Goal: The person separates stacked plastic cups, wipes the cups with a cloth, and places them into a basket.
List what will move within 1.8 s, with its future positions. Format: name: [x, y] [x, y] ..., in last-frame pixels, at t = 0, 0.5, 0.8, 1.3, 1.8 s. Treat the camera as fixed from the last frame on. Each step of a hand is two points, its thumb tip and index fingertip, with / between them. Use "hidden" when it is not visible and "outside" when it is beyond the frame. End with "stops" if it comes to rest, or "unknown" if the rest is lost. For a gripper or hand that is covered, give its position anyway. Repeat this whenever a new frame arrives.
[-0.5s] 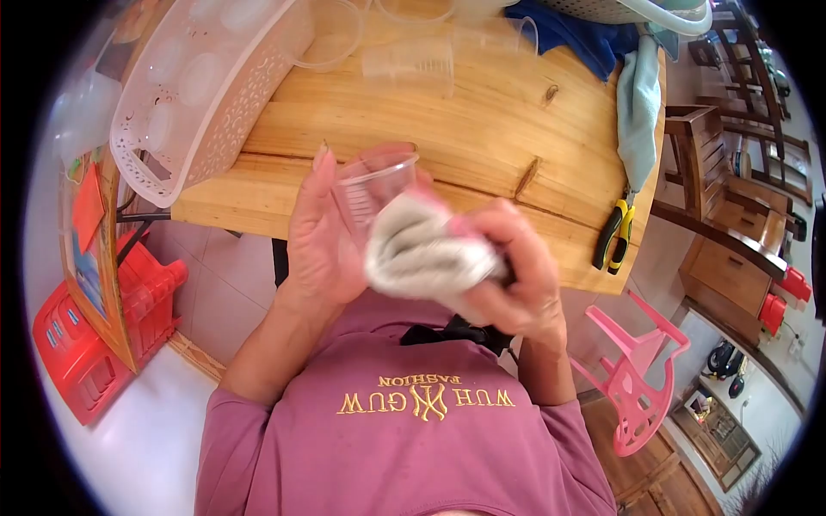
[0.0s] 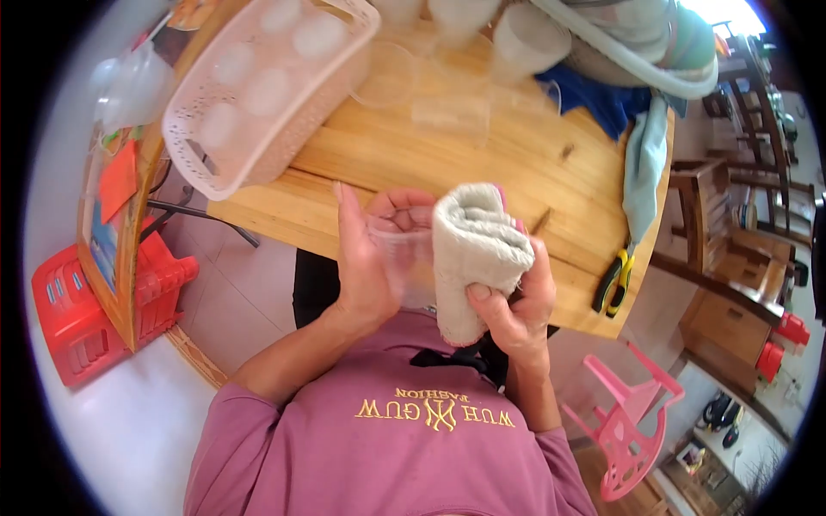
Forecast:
clear plastic cup: [407, 258] [435, 266] [423, 248] [404, 253] [156, 106]
folded beige cloth: [475, 258] [505, 253] [502, 248] [531, 245] [517, 243]
left hand: [341, 186]/[425, 194] [426, 238]/[449, 218] [416, 241]/[434, 177] [426, 283]/[404, 164] [111, 90]/[137, 26]
right hand: [467, 288]/[494, 231] [504, 269]/[518, 215] [498, 257]/[514, 212] [529, 251]/[544, 219] [516, 251]/[530, 232]

